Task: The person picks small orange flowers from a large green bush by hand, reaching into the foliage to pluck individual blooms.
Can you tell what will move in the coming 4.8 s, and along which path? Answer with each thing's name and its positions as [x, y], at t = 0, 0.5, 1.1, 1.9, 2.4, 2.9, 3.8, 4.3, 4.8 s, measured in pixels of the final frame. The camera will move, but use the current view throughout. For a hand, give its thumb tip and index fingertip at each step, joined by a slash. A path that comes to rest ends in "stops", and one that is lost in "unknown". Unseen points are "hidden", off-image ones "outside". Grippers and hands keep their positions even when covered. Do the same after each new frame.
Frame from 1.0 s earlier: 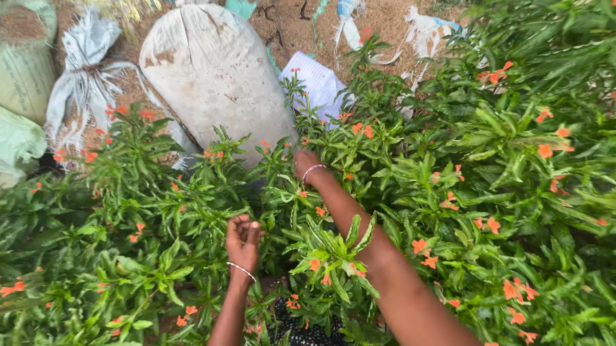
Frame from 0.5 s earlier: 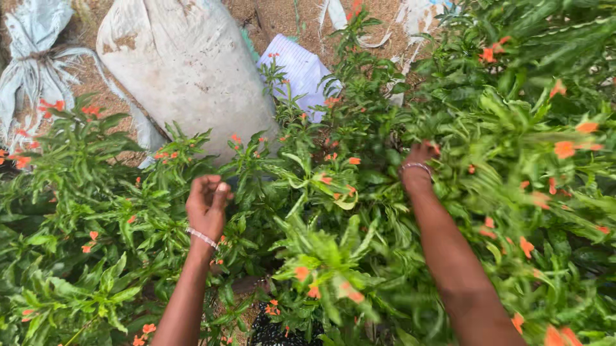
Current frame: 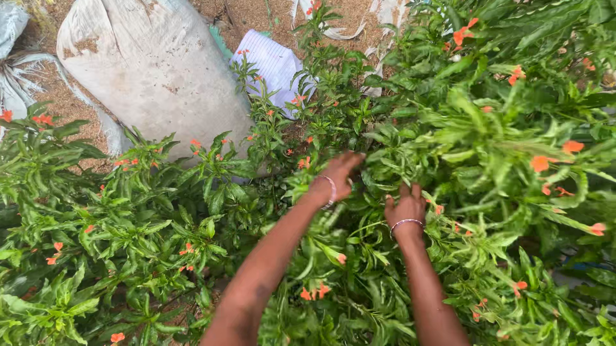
leafy branch with orange flowers: [320, 40] [320, 40] [320, 40] [320, 40] [315, 54] [299, 48] [372, 91] [376, 139] [369, 171]
left hand: [345, 184]/[361, 156] [392, 241]/[395, 228] [385, 257]/[389, 241] [390, 264]/[396, 245] [392, 264]/[398, 244] [396, 265]/[402, 242] [337, 192]/[335, 192] [371, 180]/[350, 178] [338, 202]/[337, 204]
right hand: [388, 197]/[404, 183] [345, 116]/[346, 123] [343, 119]/[348, 118] [312, 119]/[314, 122] [326, 79]/[331, 68] [318, 63]/[322, 63] [356, 130]/[360, 125] [361, 170]/[372, 156] [356, 194]/[358, 187]

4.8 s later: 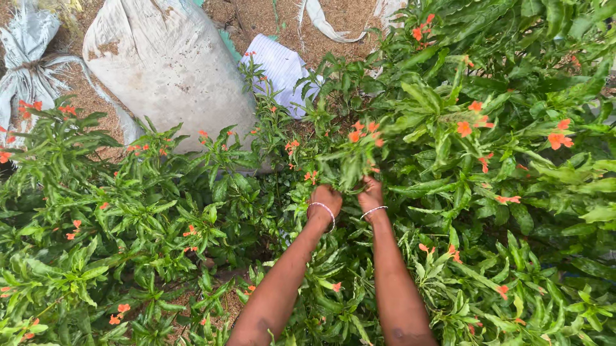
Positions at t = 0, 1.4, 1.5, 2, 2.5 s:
leafy branch with orange flowers: [355, 157] [256, 87] stops
left hand: [335, 192]/[333, 193] [194, 201]/[191, 190] [196, 194]/[194, 183] [200, 199]/[209, 191] [193, 227]/[203, 217]
right hand: [353, 186]/[355, 179] [333, 189]/[339, 172] [335, 190]/[340, 175] [329, 194]/[329, 185] [326, 202]/[323, 195]

